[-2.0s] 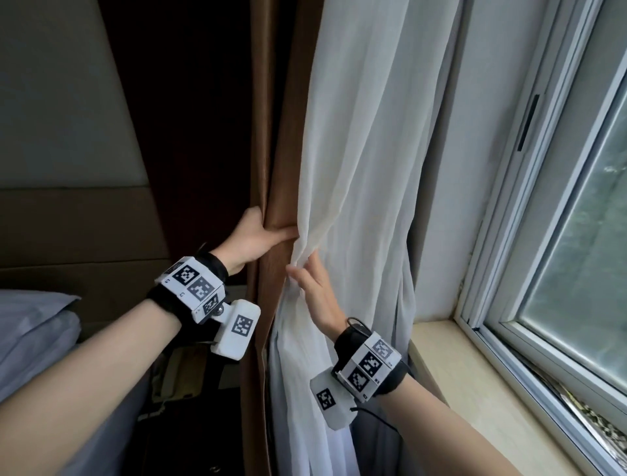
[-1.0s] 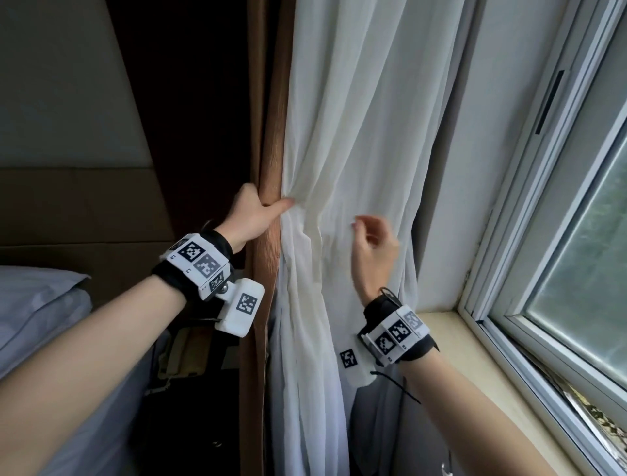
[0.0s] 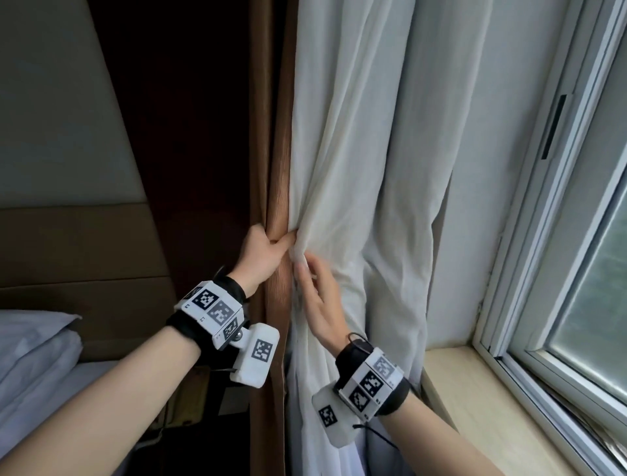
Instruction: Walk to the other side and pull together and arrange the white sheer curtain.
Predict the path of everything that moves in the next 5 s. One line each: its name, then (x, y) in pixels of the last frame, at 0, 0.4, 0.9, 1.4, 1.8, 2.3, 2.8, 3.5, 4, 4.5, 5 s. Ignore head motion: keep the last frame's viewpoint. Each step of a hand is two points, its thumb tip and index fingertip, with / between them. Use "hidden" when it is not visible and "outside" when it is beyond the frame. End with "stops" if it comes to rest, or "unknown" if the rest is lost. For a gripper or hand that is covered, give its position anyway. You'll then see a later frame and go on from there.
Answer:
white sheer curtain: (353, 231) (346, 236) (351, 240) (352, 231) (352, 229) (357, 226) (359, 233) (344, 227) (344, 223) (327, 220) (326, 222)
brown curtain: (274, 221) (269, 224) (268, 221) (277, 214) (275, 216) (278, 213) (279, 217) (281, 215) (281, 213) (269, 211) (263, 211)
left hand: (304, 228)/(289, 229) (301, 232)/(289, 228) (293, 225)/(276, 228) (306, 222)/(292, 227) (311, 228)/(307, 218) (319, 219)/(295, 220) (319, 220)/(292, 220) (317, 220)/(292, 218) (325, 227)/(307, 211) (297, 214)/(274, 209) (296, 213)/(277, 219)
right hand: (298, 265)/(293, 266) (271, 280)/(274, 262) (387, 246)/(424, 240) (354, 255)/(349, 256) (308, 261)/(303, 259) (302, 266)/(295, 256) (384, 245)/(420, 228) (339, 252)/(329, 255) (308, 258)/(298, 250) (304, 267)/(283, 249) (341, 229)/(383, 221)

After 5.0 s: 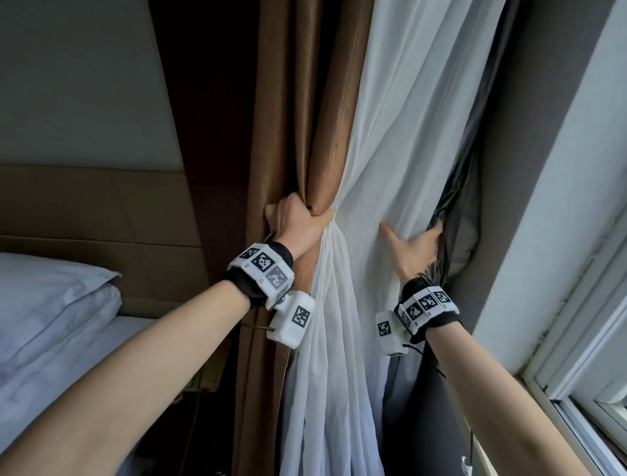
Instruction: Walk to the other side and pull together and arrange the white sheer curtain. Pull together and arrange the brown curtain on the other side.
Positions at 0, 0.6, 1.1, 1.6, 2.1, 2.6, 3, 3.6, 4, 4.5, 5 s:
white sheer curtain: (367, 216) (361, 212) (349, 209) (348, 213) (361, 208) (375, 214) (381, 213) (404, 216) (435, 214) (459, 219) (459, 220)
brown curtain: (296, 196) (292, 190) (292, 191) (304, 195) (317, 194) (328, 197) (335, 200) (359, 206) (374, 213) (385, 215) (383, 220)
left hand: (334, 202)/(310, 207) (332, 205)/(302, 199) (340, 218)/(316, 190) (353, 215)/(315, 187) (358, 209)/(324, 191) (373, 214)/(344, 195) (381, 222)/(357, 202) (395, 242)/(385, 214) (417, 223)/(388, 192) (429, 225)/(404, 209) (401, 235)/(399, 230)
right hand: (383, 224)/(435, 221) (363, 235)/(355, 224) (346, 227)/(332, 221) (331, 253)/(320, 233) (412, 238)/(431, 227) (405, 237)/(403, 219) (371, 250)/(368, 230) (362, 242)/(382, 224) (398, 250)/(396, 234) (397, 243)/(407, 234) (402, 255)/(406, 237)

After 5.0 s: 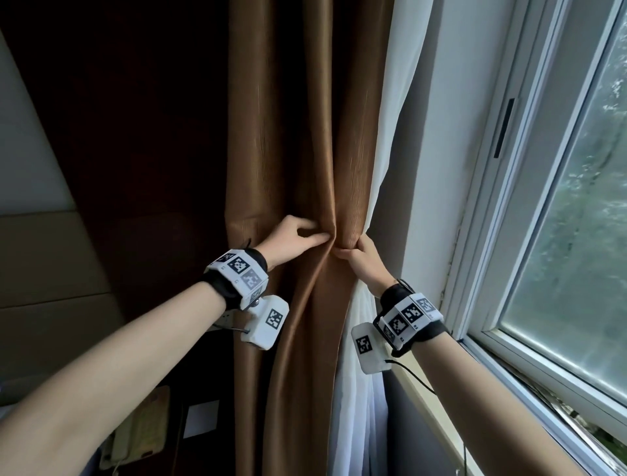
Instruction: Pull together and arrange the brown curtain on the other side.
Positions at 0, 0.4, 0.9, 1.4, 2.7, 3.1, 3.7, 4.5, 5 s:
white sheer curtain: (370, 216) (374, 212) (373, 213) (372, 213) (391, 210) (398, 212) (373, 214) (379, 213) (384, 208)
brown curtain: (312, 226) (312, 223) (297, 238) (316, 237) (329, 235) (325, 233) (307, 233) (326, 228) (329, 234)
left hand: (329, 236)/(326, 232) (334, 235)/(324, 235) (259, 217)/(210, 182) (309, 221)/(294, 207) (298, 234)/(287, 217) (300, 210)/(280, 200) (286, 223)/(280, 222) (326, 224)/(348, 222) (315, 221)/(330, 211)
right hand: (333, 253)/(333, 237) (321, 251)/(329, 229) (331, 246)/(339, 229) (330, 248)/(338, 226) (356, 240)/(359, 228) (357, 240)/(361, 228) (342, 239)/(354, 225) (328, 244)/(348, 216) (347, 234)/(355, 219)

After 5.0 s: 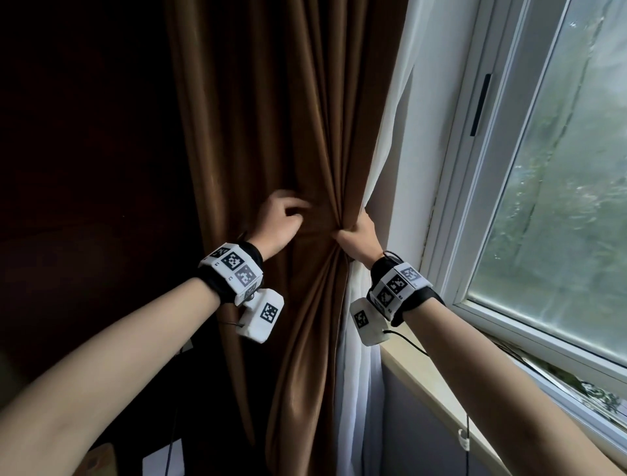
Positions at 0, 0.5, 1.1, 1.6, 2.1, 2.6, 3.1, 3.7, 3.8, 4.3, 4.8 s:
white sheer curtain: (367, 196) (358, 200) (361, 197) (355, 198) (357, 197) (354, 197) (347, 195) (345, 198) (346, 197) (349, 194) (350, 192)
brown curtain: (309, 231) (291, 229) (302, 222) (302, 222) (287, 225) (281, 226) (283, 223) (284, 224) (283, 222) (281, 224) (285, 220)
left hand: (295, 218)/(309, 204) (229, 199)/(195, 174) (298, 206)/(307, 178) (324, 191)/(326, 182) (257, 199)/(236, 171) (217, 206)/(210, 204) (290, 217)/(289, 216) (279, 214)/(311, 209) (283, 216)/(310, 208) (235, 212)/(204, 182) (233, 198)/(214, 184)
right hand: (330, 229)/(336, 211) (322, 232)/(329, 213) (326, 231)/(327, 206) (291, 232)/(329, 203) (317, 229)/(330, 207) (320, 229)/(333, 212) (307, 229)/(322, 214) (286, 229)/(324, 208) (295, 228)/(326, 211) (307, 224)/(329, 211) (307, 224)/(327, 213)

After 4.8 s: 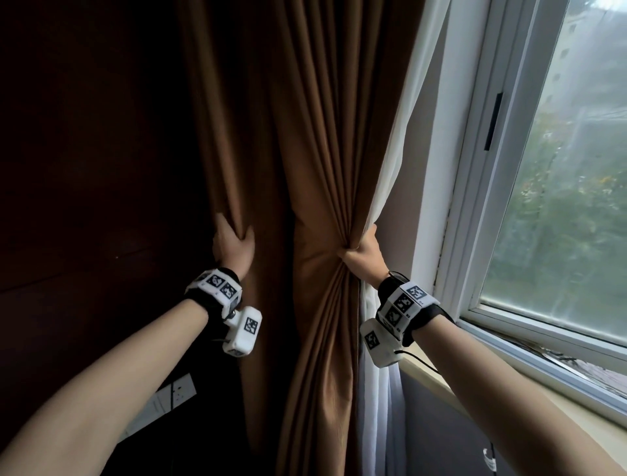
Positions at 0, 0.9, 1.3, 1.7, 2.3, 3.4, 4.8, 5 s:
white sheer curtain: (375, 211) (376, 212) (368, 219) (367, 218) (369, 216) (368, 212) (354, 213) (356, 211)
brown curtain: (309, 245) (324, 247) (320, 242) (307, 247) (311, 249) (319, 242) (312, 243) (312, 241)
left hand: (250, 227)/(227, 214) (313, 243)/(337, 220) (313, 240)/(341, 217) (276, 227)/(276, 209) (238, 236)/(222, 227) (321, 239)/(323, 244) (257, 229)/(252, 231) (255, 243)/(254, 245)
right hand: (336, 247)/(349, 233) (335, 266)/(355, 227) (314, 242)/(350, 229) (330, 241)/(349, 227) (333, 241)/(350, 227) (319, 256)/(349, 227) (331, 240)/(346, 227) (330, 240)/(347, 227)

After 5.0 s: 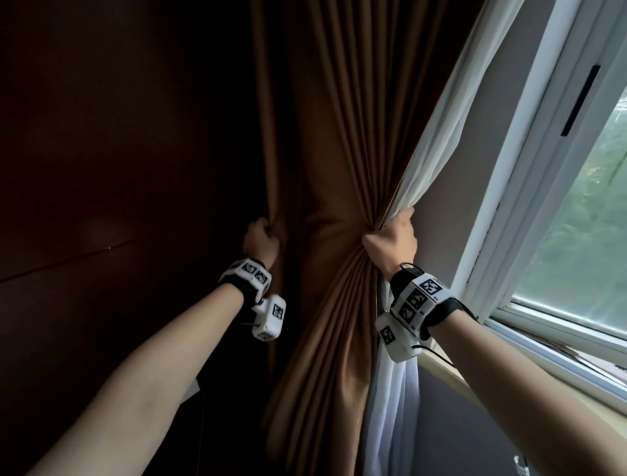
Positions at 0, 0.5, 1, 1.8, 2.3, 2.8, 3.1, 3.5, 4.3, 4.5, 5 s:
white sheer curtain: (403, 202) (411, 209) (449, 217) (427, 222) (436, 218) (433, 221) (435, 220) (431, 220) (429, 216) stops
brown curtain: (343, 234) (355, 248) (394, 257) (381, 255) stops
left hand: (272, 232)/(271, 233) (328, 269)/(321, 267) (380, 260)/(386, 257) (360, 248)/(378, 239) (344, 279)/(358, 266) (350, 292)/(357, 278) (374, 307)/(363, 275) (358, 302)/(357, 288) (335, 267)/(333, 280) (345, 293)/(332, 278) (329, 269)/(320, 277)
right hand: (370, 234)/(390, 221) (372, 245)/(396, 230) (396, 263)/(399, 225) (391, 261)/(410, 233) (403, 253)/(409, 231) (400, 252)/(409, 221) (398, 252)/(409, 221) (392, 253)/(404, 222) (389, 258)/(404, 223) (388, 258)/(404, 224) (390, 257)/(402, 219)

